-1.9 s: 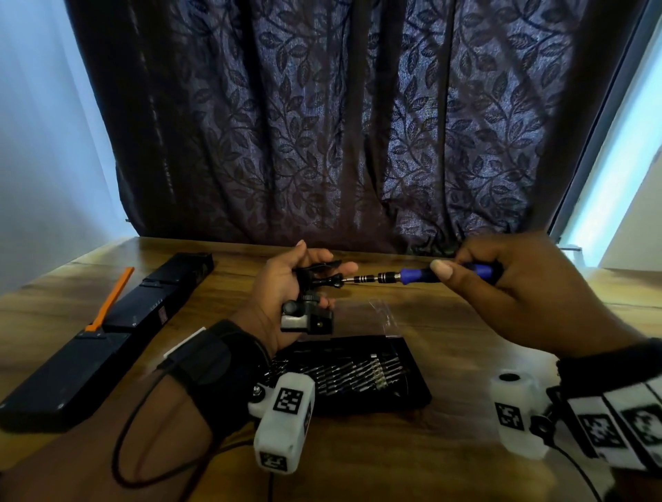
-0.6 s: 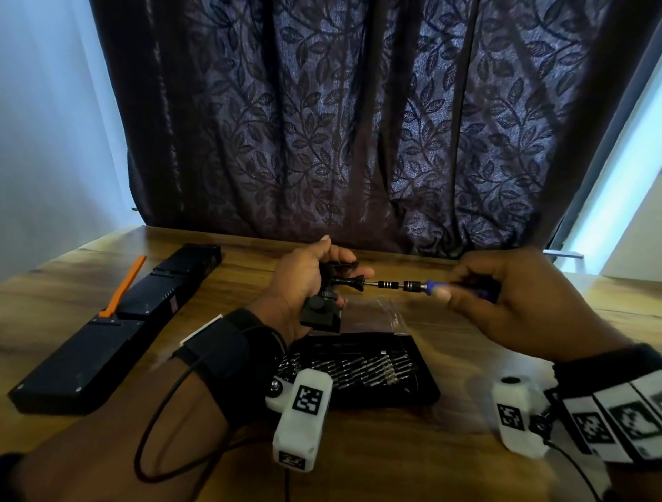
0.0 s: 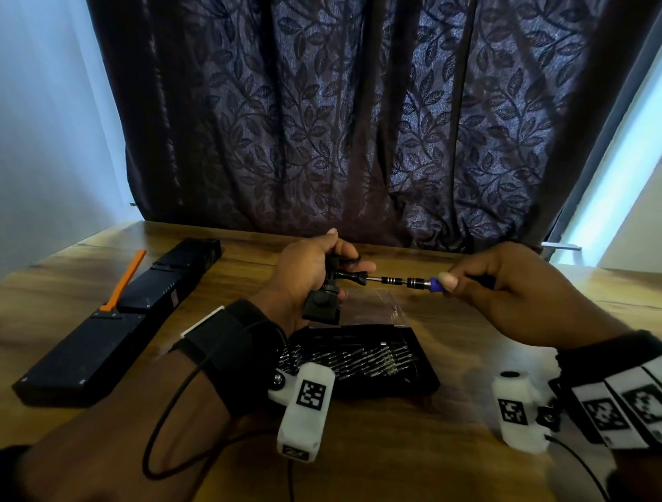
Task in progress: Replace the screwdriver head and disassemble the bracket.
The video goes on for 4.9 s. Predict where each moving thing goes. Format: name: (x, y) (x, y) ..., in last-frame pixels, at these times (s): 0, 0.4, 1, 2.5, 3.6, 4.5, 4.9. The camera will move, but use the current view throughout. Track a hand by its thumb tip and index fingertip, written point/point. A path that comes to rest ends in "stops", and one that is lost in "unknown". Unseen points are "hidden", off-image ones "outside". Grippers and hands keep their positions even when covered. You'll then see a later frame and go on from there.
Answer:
blue and black screwdriver: (437, 285) (436, 280) (438, 278) (452, 303) (469, 351) stops
black mounting bracket with thumbscrew: (328, 291) (327, 293) (326, 292) (329, 293) (351, 302) (237, 262) (239, 253)
small metal screwdriver bit: (373, 279) (374, 278) (375, 275) (410, 291) hidden hidden hidden
left hand: (333, 229)/(352, 255) (331, 228)/(352, 253) (332, 228)/(347, 253) (357, 245)/(351, 256) (373, 295)/(383, 255) (215, 235)/(230, 236) (223, 228)/(229, 235)
right hand: (444, 275)/(446, 300) (438, 282)/(438, 284) (438, 269)/(437, 284) (463, 310)/(465, 317) (390, 247)/(406, 280) (246, 259)/(236, 245) (250, 241)/(247, 245)

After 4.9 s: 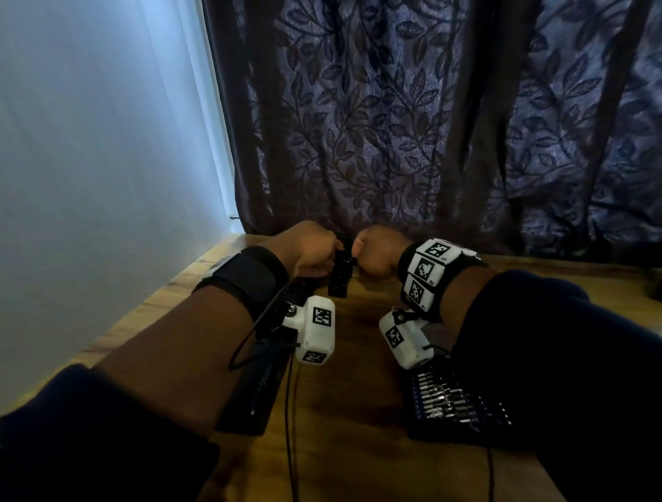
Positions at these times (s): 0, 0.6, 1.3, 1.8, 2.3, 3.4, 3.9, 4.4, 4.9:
blue and black screwdriver: outside outside outside outside outside outside (653, 392) (644, 361) outside
black mounting bracket with thumbscrew: hidden hidden outside outside (589, 300) (588, 300) (579, 297) (553, 288) (508, 269)
small metal screwdriver bit: hidden hidden hidden hidden (660, 349) (660, 349) (594, 333) (570, 331) (612, 273)
left hand: (336, 247)/(339, 251) (538, 191)/(535, 209) outside/(653, 321) outside/(645, 274) (624, 373)/(584, 223) (625, 361)/(592, 225) (622, 356)/(573, 211) (598, 343)/(536, 228) (529, 288)/(510, 225)
right hand: (362, 259)/(356, 261) (521, 222)/(527, 231) outside outside (626, 269)/(605, 264) outside/(660, 283) outside (647, 370)/(644, 365) outside

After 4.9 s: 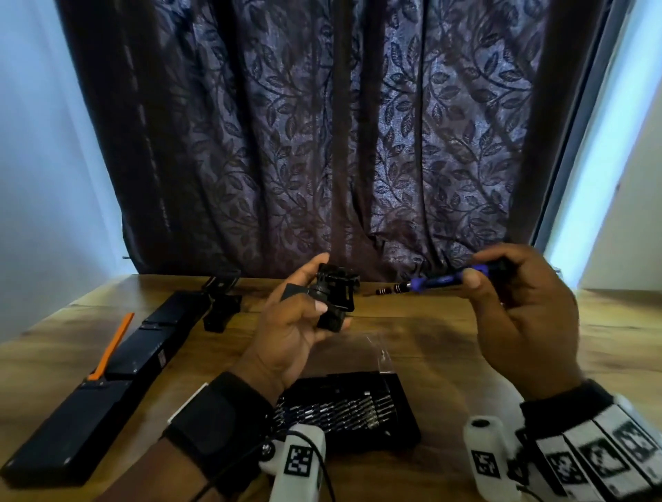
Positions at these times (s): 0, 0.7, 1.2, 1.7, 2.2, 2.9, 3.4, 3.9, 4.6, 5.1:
blue and black screwdriver: (443, 281) (438, 274) (434, 279) (434, 288) (435, 287) (433, 291) (432, 289) (429, 289) (433, 292) (435, 292)
black mounting bracket with thumbscrew: (327, 295) (322, 292) (317, 295) (319, 299) (319, 296) (317, 287) stops
small metal screwdriver bit: (368, 293) (348, 272) (354, 281) (357, 285) (358, 282) (360, 282) (357, 279) (356, 278) (361, 280) (361, 283)
left hand: (323, 309)/(332, 258) (307, 301)/(327, 257) (319, 310)/(316, 246) (325, 313)/(321, 261) (323, 311)/(322, 257) (331, 312)/(321, 249) (330, 312)/(319, 248) (328, 309)/(317, 244) (336, 307)/(319, 243) (329, 313)/(323, 253)
right hand: (472, 269)/(479, 260) (481, 274)/(489, 263) (470, 273)/(466, 273) (448, 294)/(458, 289) (449, 295)/(466, 291) (461, 282)/(474, 308) (452, 291)/(461, 300) (449, 301)/(465, 298) (452, 293)/(460, 307) (445, 295)/(462, 296)

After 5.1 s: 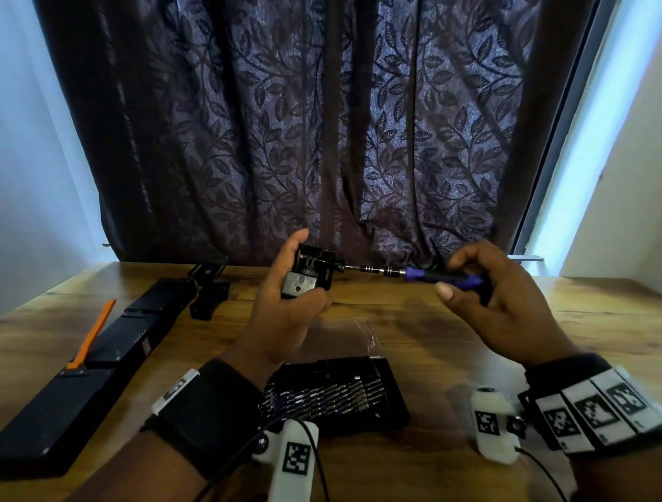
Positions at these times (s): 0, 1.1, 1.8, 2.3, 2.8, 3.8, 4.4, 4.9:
blue and black screwdriver: (426, 276) (426, 277) (423, 283) (426, 286) (420, 297) (393, 265) (219, 289) (205, 297)
black mounting bracket with thumbscrew: (310, 271) (314, 272) (316, 272) (324, 277) (321, 281) (285, 304) (183, 318) (181, 327)
small metal screwdriver bit: (353, 267) (355, 266) (358, 266) (367, 273) (364, 280) (340, 230) (182, 253) (167, 270)
left hand: (320, 299)/(313, 238) (330, 297)/(316, 231) (337, 299)/(317, 229) (338, 308)/(328, 239) (346, 306)/(324, 236) (313, 288)/(305, 275) (202, 371)/(195, 289) (171, 363)/(179, 304)
right hand: (437, 279)/(453, 281) (437, 276)/(441, 292) (426, 289)/(424, 278) (429, 284)/(425, 286) (418, 297)/(426, 312) (383, 286)/(395, 285) (207, 314)/(205, 319) (194, 319)/(196, 323)

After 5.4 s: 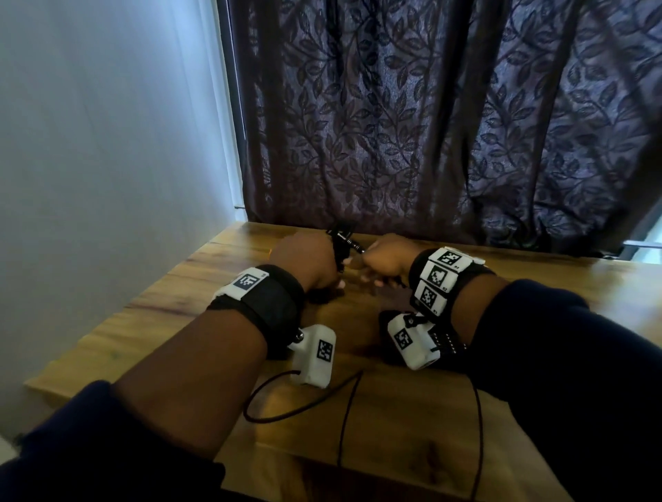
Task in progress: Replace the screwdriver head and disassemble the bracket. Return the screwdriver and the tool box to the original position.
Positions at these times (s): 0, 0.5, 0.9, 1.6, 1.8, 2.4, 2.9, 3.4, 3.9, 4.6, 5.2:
blue and black screwdriver: (361, 249) (472, 298) (497, 312) (487, 277) (482, 283) (456, 294) (468, 304) (460, 289) (457, 287) (477, 297) (461, 320)
black screwdriver bit case: (440, 340) (440, 340) (455, 355) (465, 357) stops
small metal screwdriver bit: (369, 254) (429, 281) (446, 303) (498, 234) (534, 264) (493, 294) (483, 305) (492, 293) (491, 307) (517, 284) (524, 302)
left hand: (343, 285)/(326, 263) (414, 321)/(388, 308) (432, 331)/(434, 320) (485, 294)/(477, 281) (474, 302)/(477, 280) (448, 308)/(457, 292) (462, 307)/(476, 297) (449, 291)/(463, 285) (460, 274)/(459, 273) (483, 305)/(488, 296) (423, 328)/(433, 316)
right hand: (345, 264)/(358, 275) (460, 317)/(474, 316) (485, 329)/(495, 329) (477, 280)/(466, 277) (483, 273)/(469, 277) (492, 292)/(491, 292) (486, 303)/(486, 310) (497, 295)/(504, 297) (492, 294)/(501, 288) (479, 292)/(490, 303) (490, 316)/(503, 323)

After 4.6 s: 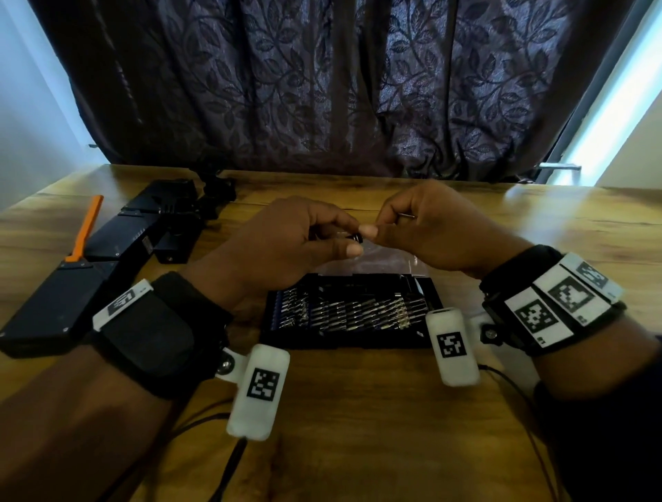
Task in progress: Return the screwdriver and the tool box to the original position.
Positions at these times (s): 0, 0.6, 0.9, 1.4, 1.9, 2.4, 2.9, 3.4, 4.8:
blue and black screwdriver: (346, 237) (337, 269) (336, 277) (334, 283) (360, 282) stops
small metal screwdriver bit: (407, 215) (419, 237) (414, 246) (412, 250) (440, 255) (430, 266) (436, 248) (442, 228) hidden
blue holder strip with bits: (416, 313) (416, 313) (416, 313) (416, 313) (416, 313) (417, 311) (424, 303) (400, 266) (351, 222)
left hand: (362, 247)/(371, 234) (301, 283)/(315, 266) (292, 274)/(302, 271) (286, 280)/(293, 273) (339, 277)/(339, 255) (347, 281)/(347, 257) (362, 299)/(370, 274) (365, 290)/(376, 257) (350, 232)/(354, 234)
right hand: (361, 230)/(376, 243) (381, 258)/(397, 265) (381, 285)/(399, 278) (379, 281)/(398, 279) (406, 295)/(426, 292) (400, 301)/(415, 304) (422, 288)/(434, 291) (413, 256)/(419, 259) (404, 225)/(381, 227)

